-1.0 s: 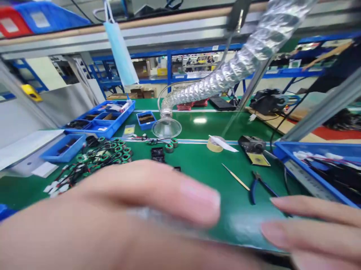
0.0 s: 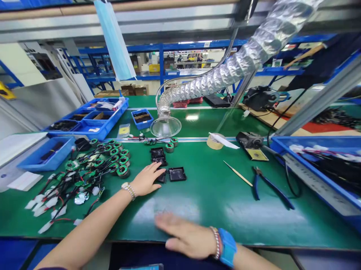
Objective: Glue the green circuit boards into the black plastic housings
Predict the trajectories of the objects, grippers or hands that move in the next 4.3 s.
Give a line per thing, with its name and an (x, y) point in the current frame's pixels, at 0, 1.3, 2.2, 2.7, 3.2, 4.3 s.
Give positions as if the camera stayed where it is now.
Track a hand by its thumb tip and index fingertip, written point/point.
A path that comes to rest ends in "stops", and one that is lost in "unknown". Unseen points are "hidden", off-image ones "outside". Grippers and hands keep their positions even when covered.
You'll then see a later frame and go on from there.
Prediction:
white glue tube: (223, 140) (223, 140) (223, 140) (223, 140) (223, 140) (218, 201)
green circuit board with cables and coil: hidden hidden (165, 200) (169, 192) (171, 195) (170, 190)
left hand: (158, 184)/(165, 170) (154, 156)/(155, 149) (161, 195)/(156, 203) (165, 192)/(161, 198) (165, 195)/(163, 203) (165, 192)/(162, 194)
right hand: (167, 237)/(155, 218) (167, 149)/(168, 142) (209, 199)/(201, 189) (175, 196)/(174, 191) (202, 160)/(201, 160) (214, 196)/(199, 186)

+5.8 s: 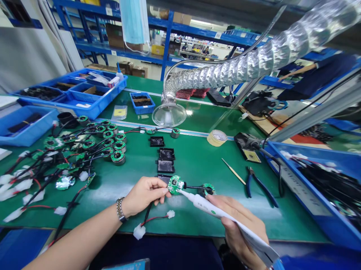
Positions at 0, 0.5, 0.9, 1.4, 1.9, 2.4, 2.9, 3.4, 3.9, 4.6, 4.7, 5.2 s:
white glue tube: (226, 218) (220, 219) (210, 220) (225, 143) (226, 138) stops
green circuit board with cables and coil: (176, 185) (175, 185) (175, 186) (176, 185) (174, 183) (168, 183) (168, 184) (167, 186) stops
black plastic housing: (165, 181) (165, 181) (165, 181) (165, 181) (165, 181) (165, 181) (167, 186) (167, 187) stops
left hand: (169, 190)/(169, 194) (170, 189)/(167, 195) (170, 191)/(168, 195) (170, 186)/(167, 192) (166, 184)/(165, 188) (157, 174)/(163, 180) (159, 193)/(165, 184) (160, 193)/(162, 185) (160, 197)/(163, 189) (161, 197)/(163, 189) (158, 199)/(165, 187) (153, 179)/(151, 184)
right hand: (223, 215)/(205, 198) (218, 221)/(200, 200) (206, 222)/(190, 202) (229, 140)/(226, 138) (190, 186)/(185, 185) (186, 187)/(182, 186) (183, 186)/(180, 187) (180, 188)/(179, 191) (181, 187)/(181, 192) (172, 195)/(169, 190) (171, 196)/(168, 192) (171, 195)/(167, 193)

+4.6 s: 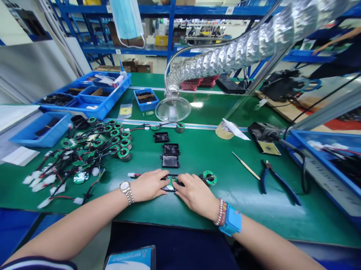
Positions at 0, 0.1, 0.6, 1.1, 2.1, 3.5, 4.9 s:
green circuit board with cables and coil: (171, 184) (169, 185) (170, 183) (171, 182) (171, 184) (172, 218) (172, 218)
black plastic housing: (171, 184) (169, 185) (170, 184) (171, 183) (171, 184) (172, 219) (172, 219)
black plastic housing: (170, 161) (170, 161) (170, 161) (170, 161) (170, 161) (173, 171) (180, 184)
left hand: (166, 192)/(168, 184) (163, 193)/(169, 182) (157, 174)/(156, 179) (158, 179)/(157, 183) (167, 193)/(172, 180) (150, 145)/(153, 140) (175, 185)/(169, 189)
right hand: (176, 190)/(174, 185) (175, 190)/(172, 187) (175, 190)/(171, 188) (171, 190)/(165, 179) (208, 186)/(205, 170) (179, 176)/(175, 181) (194, 197)/(181, 171)

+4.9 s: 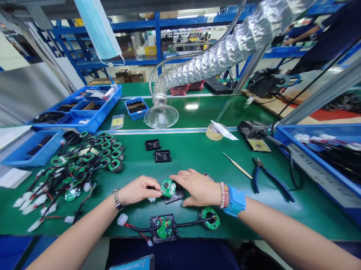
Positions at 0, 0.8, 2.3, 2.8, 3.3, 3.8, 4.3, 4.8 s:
white glue tube: (224, 131) (222, 129) (168, 166) (199, 156) (208, 162) (210, 180) (206, 180) (207, 187)
green circuit board with cables and coil: (168, 188) (167, 185) (167, 182) (167, 182) (168, 179) (169, 181) stops
left hand: (163, 193)/(158, 197) (162, 188)/(160, 193) (168, 174)/(168, 160) (161, 172)/(167, 159) (156, 182)/(162, 186) (163, 188)/(162, 196) (162, 189)/(162, 198) (163, 189)/(163, 199)
right hand: (184, 204)/(171, 177) (239, 127)/(229, 128) (183, 151)/(186, 174) (208, 142)/(204, 165) (218, 148)/(209, 165) (217, 171)/(201, 176) (211, 170)/(199, 175) (210, 180)/(200, 181)

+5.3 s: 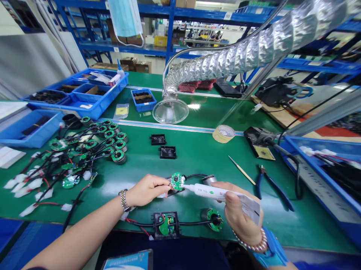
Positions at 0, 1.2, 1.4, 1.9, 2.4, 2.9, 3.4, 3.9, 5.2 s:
white glue tube: (225, 197) (215, 164) (230, 135) (233, 135) stops
green circuit board with cables and coil: (178, 181) (176, 180) (176, 180) (177, 183) (175, 184) (174, 185) stops
left hand: (171, 186)/(167, 197) (169, 186)/(169, 189) (169, 183)/(168, 187) (167, 183)/(172, 184) (165, 183)/(169, 183) (168, 192)/(171, 187) (168, 193)/(169, 185) (168, 194)/(169, 185) (156, 178)/(155, 181)
right hand: (226, 189)/(211, 186) (223, 150)/(217, 162) (241, 136)/(235, 134) (191, 181)/(185, 177) (189, 182)/(186, 185) (187, 183)/(186, 185) (186, 184)/(187, 189) (187, 184)/(190, 189) (177, 192)/(176, 193)

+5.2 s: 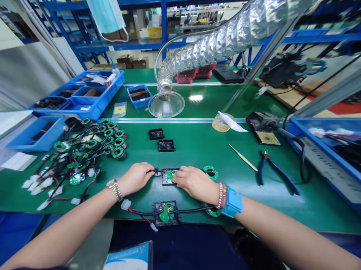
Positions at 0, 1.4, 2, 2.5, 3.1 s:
green circuit board with cables and coil: (170, 177) (170, 176) (169, 177) (168, 177) (159, 207)
black plastic housing: (170, 177) (170, 177) (169, 178) (169, 178) (160, 207)
left hand: (154, 171)/(154, 174) (157, 172)/(159, 175) (159, 175)/(159, 179) (157, 175)/(159, 174) (141, 204)/(140, 210)
right hand: (176, 183)/(174, 184) (177, 183)/(177, 185) (173, 182)/(166, 178) (176, 185)/(170, 176) (197, 202)/(190, 196)

